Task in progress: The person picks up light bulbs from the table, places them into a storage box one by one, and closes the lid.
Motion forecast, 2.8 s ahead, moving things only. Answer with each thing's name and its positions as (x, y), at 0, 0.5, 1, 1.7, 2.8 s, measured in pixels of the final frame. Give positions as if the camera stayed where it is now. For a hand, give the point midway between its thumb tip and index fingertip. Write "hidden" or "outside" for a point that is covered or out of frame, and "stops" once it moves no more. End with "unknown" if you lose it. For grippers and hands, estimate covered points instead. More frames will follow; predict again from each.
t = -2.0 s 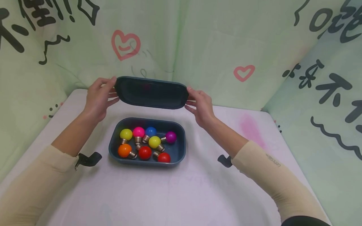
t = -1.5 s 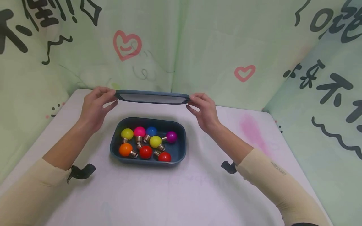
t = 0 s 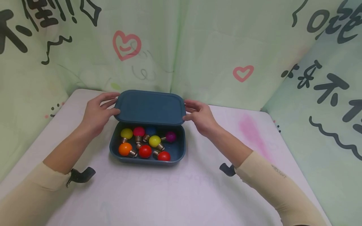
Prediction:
dark blue box lid: (150, 107) (148, 106) (149, 107) (149, 122) hidden
left hand: (125, 102) (124, 101) (125, 100) (124, 112) unknown
right hand: (189, 109) (187, 108) (188, 109) (189, 122) unknown

